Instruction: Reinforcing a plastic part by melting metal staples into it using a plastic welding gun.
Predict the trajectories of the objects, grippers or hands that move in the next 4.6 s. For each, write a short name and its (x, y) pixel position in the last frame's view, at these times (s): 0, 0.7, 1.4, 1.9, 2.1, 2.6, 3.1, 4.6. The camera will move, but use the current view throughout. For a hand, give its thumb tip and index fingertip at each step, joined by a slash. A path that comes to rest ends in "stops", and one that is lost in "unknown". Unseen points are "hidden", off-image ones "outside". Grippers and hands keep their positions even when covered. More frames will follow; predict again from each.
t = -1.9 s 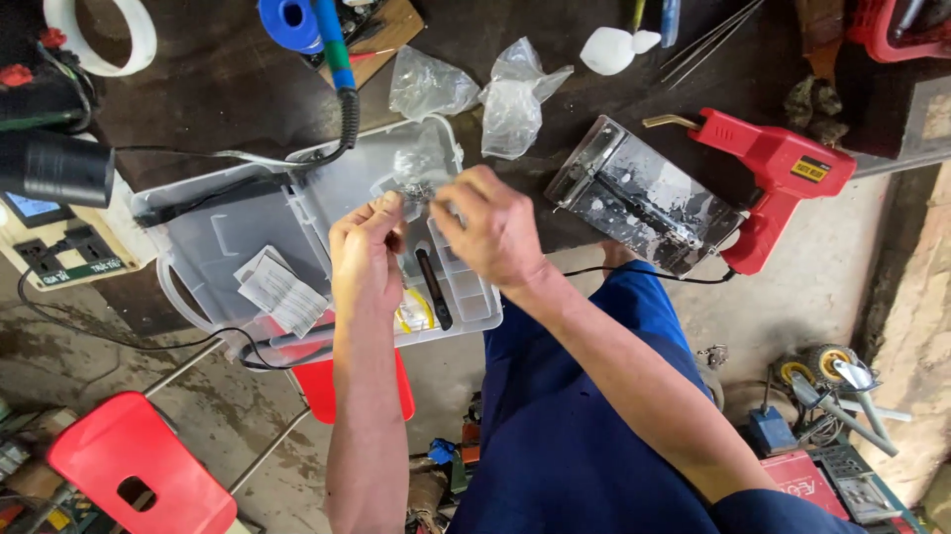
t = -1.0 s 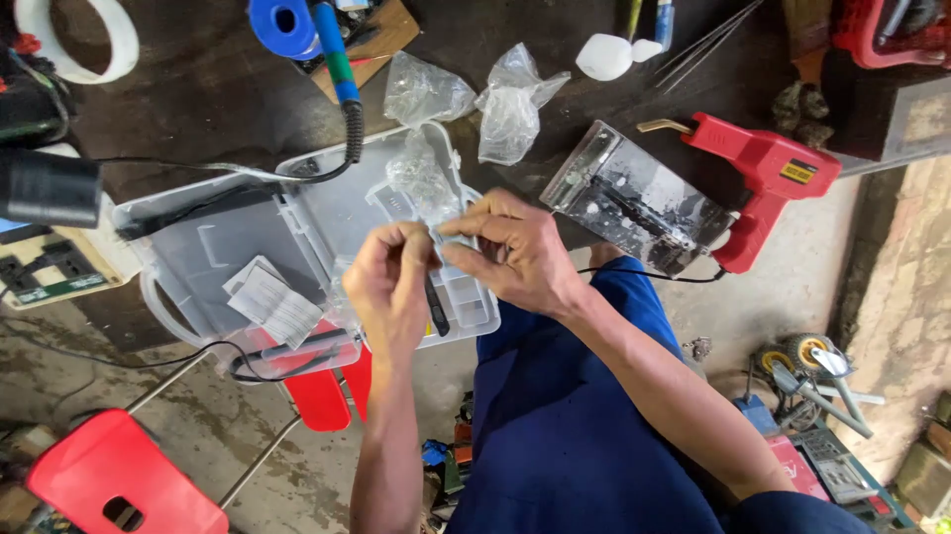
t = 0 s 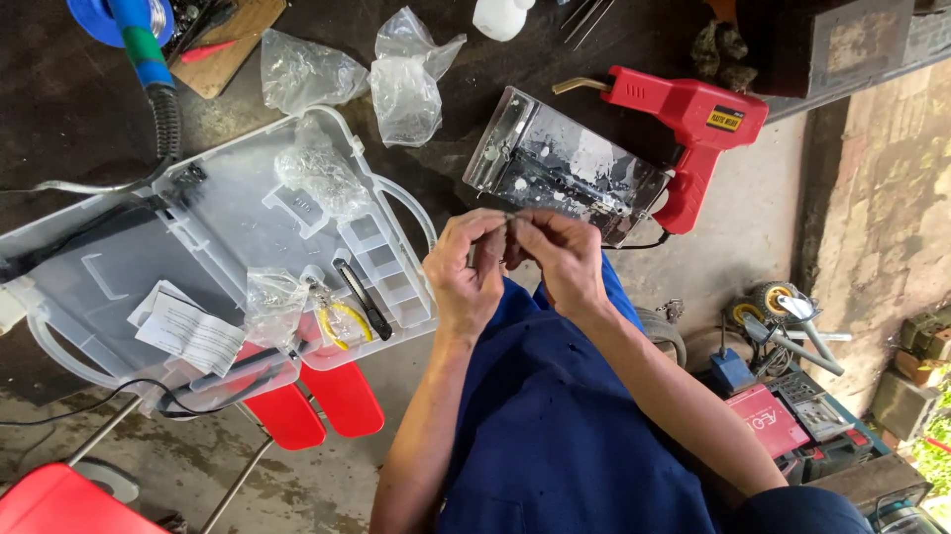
paint-spattered hand sander with black handle: (565, 169) (570, 172) (564, 168) (556, 169) (550, 165) (550, 164) (546, 165) (543, 189)
small metal staple: (510, 218) hidden hidden hidden hidden hidden hidden (478, 263)
left hand: (496, 223)/(500, 222) (524, 191)/(511, 185) (522, 172)/(518, 167) (535, 180)/(526, 168) (526, 180)/(523, 171) (519, 178)/(520, 170) (516, 183)/(517, 181) (479, 268)/(478, 254)
right hand: (514, 221)/(506, 228) (541, 249)/(534, 241) (551, 238)/(546, 227) (584, 212)/(611, 182) (564, 198)/(581, 166) (564, 192)/(575, 161) (562, 194)/(573, 163) (661, 165)/(698, 156)

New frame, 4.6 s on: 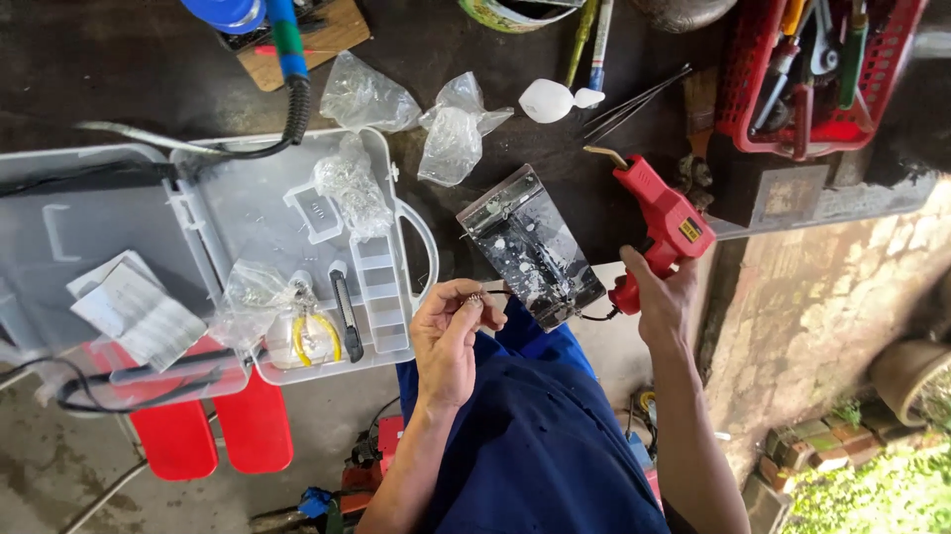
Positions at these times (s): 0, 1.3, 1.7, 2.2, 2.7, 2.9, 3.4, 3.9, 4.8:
red plastic welding gun: (669, 223) (640, 431) (615, 446) (605, 456) (600, 452) (596, 454) (591, 460) (586, 457) (612, 435)
small metal staple: (478, 297) (494, 330) (482, 335) (478, 328) (479, 335) (481, 330) (484, 327) (481, 324) (475, 362)
left hand: (478, 301)/(481, 289) (473, 316)/(474, 326) (467, 323)/(473, 330) (466, 324)/(469, 337) (469, 320)/(467, 339) (470, 318)/(473, 329) (474, 316)/(478, 321) (469, 314)/(475, 317) (468, 357)/(476, 348)
right hand: (632, 249)/(659, 249) (626, 422)/(636, 383) (619, 433)/(623, 396) (615, 453)/(613, 411) (610, 452)/(608, 409) (611, 450)/(607, 410) (608, 447)/(605, 417) (611, 447)/(602, 418) (663, 462)/(684, 433)

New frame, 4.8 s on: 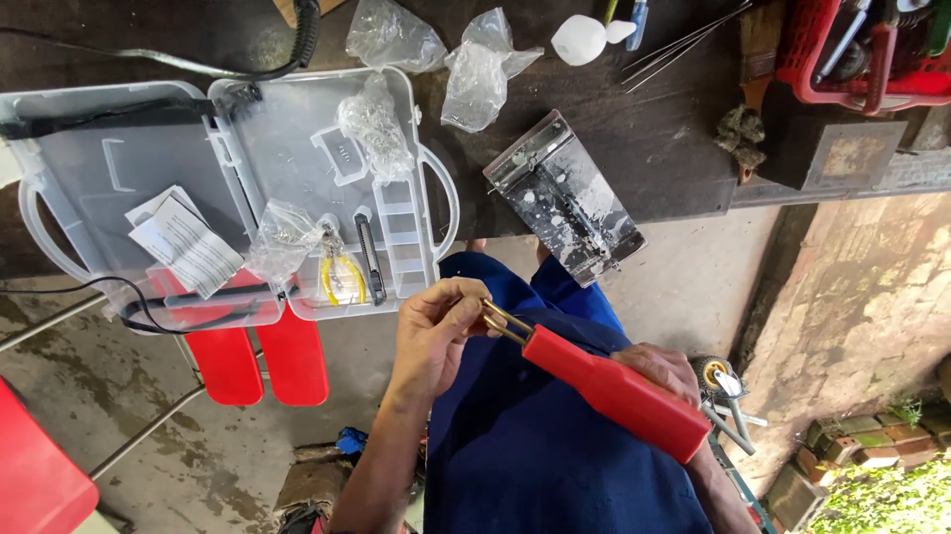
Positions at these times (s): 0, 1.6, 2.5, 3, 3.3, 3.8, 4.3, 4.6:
red plastic welding gun: (621, 395) (633, 409) (638, 394) (637, 382) (637, 384) (634, 386) stops
small metal staple: (483, 307) (470, 342) (474, 333) (477, 342) (477, 344) (475, 356) (479, 354) (486, 329)
left hand: (477, 302)/(485, 294) (472, 355)/(482, 329) (469, 341)/(477, 322) (477, 353)/(477, 330) (478, 357)/(478, 334) (478, 366)/(480, 345) (480, 366)/(479, 338) (486, 341)/(488, 309)
right hand: (672, 426)/(698, 400) (680, 387)/(702, 387) (691, 417)/(697, 386) (658, 410)/(634, 391) (620, 406)/(619, 347) (616, 414)/(616, 359) (610, 406)/(612, 371) (617, 409)/(617, 371)

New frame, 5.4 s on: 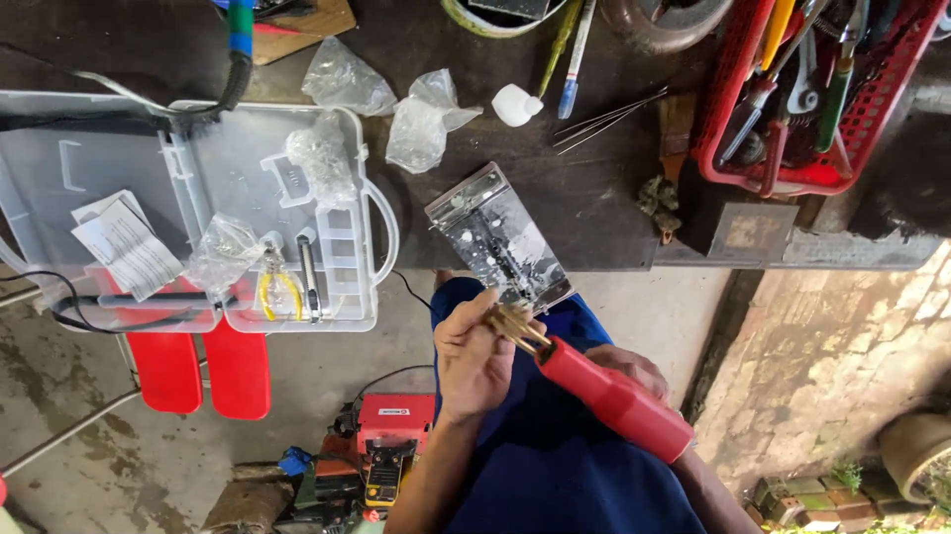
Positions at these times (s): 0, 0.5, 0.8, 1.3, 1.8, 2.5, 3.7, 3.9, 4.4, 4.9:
red plastic welding gun: (620, 400) (657, 385) (657, 379) (706, 301) (698, 302) (691, 333) (414, 217) (426, 218) (435, 222) (438, 225)
paint-spattered hand sander with black handle: (498, 240) (498, 240) (498, 240) (492, 233) (477, 232) (321, 344) (212, 280) (210, 281) (214, 298) (229, 293)
small metal staple: (492, 313) (519, 315) (513, 309) (539, 230) hidden hidden (236, 222) (253, 222) (265, 222) hidden
left hand: (483, 327)/(491, 290) (511, 314)/(534, 306) (502, 307)/(529, 298) (548, 254)/(446, 233) (490, 258)/(509, 232) (354, 350)/(331, 366) (192, 266)/(160, 226) (187, 258)/(166, 226) (177, 260)/(187, 248) (210, 280)/(177, 247)
right hand: (642, 419)/(648, 404) (680, 363)/(698, 367) (682, 369)/(699, 367) (655, 344)/(656, 325) (679, 336)/(668, 340) (681, 370)/(658, 359) (394, 260)/(390, 261) (409, 261)/(404, 263) (418, 263)/(412, 264) (421, 265)/(415, 267)

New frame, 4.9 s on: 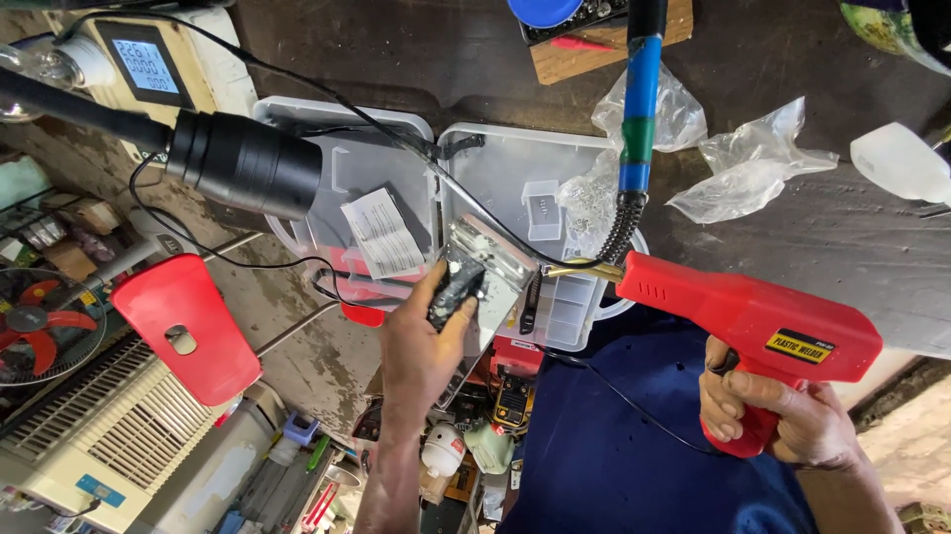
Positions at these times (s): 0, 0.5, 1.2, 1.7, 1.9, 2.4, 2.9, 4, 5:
red plastic welding gun: (761, 328) (750, 325) (772, 331) (777, 324) (778, 323) (798, 343) (786, 336) (731, 363) (649, 409)
paint-spattered hand sander with black handle: (468, 301) (447, 304) (428, 315) (435, 311) (419, 324) (375, 298) (373, 272) (495, 307) (524, 326)
small metal staple: hidden hidden hidden (580, 253) (579, 253) (594, 259) (589, 258) (540, 285) (522, 291)
left hand: (471, 310)/(440, 267) (461, 320)/(466, 319) (467, 308)/(480, 318) (472, 304)/(498, 307) (470, 300)/(471, 317) (348, 240)/(371, 265) (334, 225)/(351, 233) (502, 322)/(491, 294) (524, 323)/(513, 302)
right hand: (731, 377)/(713, 364) (721, 374)/(708, 360) (732, 374)/(718, 358) (735, 378)/(720, 357) (736, 381)/(721, 358) (755, 398)/(739, 371) (746, 393)/(729, 366) (698, 398)/(710, 417) (669, 431)/(677, 398)

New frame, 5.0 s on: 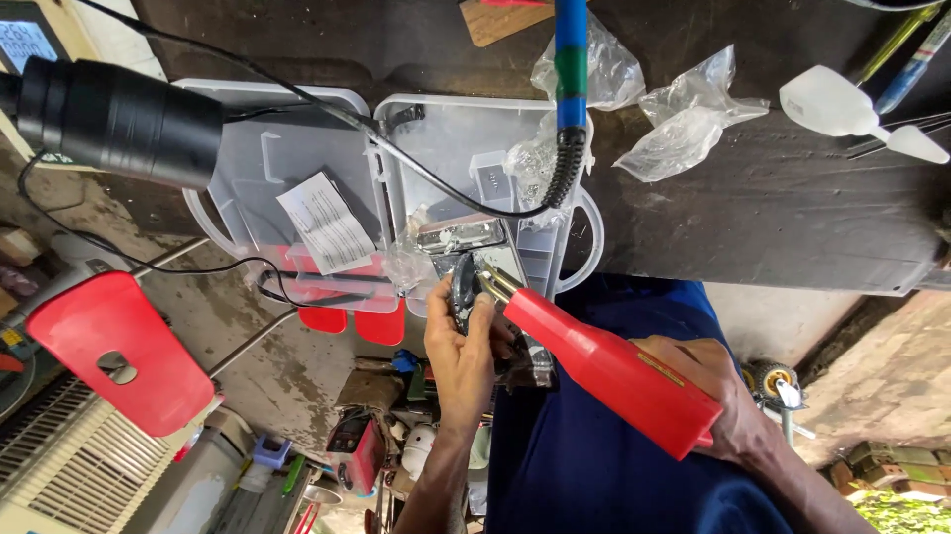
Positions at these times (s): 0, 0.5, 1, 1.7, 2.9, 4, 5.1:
red plastic welding gun: (617, 374) (604, 357) (607, 347) (611, 321) (612, 304) (602, 304) (619, 306)
paint-spattered hand sander with black handle: (484, 303) (482, 303) (481, 304) (475, 304) (463, 305) stops
small metal staple: (480, 270) (472, 261) (470, 260) (463, 260) (457, 260) (448, 263) hidden
left hand: (484, 299)/(471, 280) (457, 304)/(458, 279) (450, 300)/(451, 269) (448, 300)/(448, 267) stops
right hand: (638, 392)/(643, 359) (622, 390)/(608, 339) (617, 373)/(603, 332) (630, 368)/(614, 313) (620, 311)/(600, 284) (606, 293)/(608, 301) (629, 319)/(628, 304)

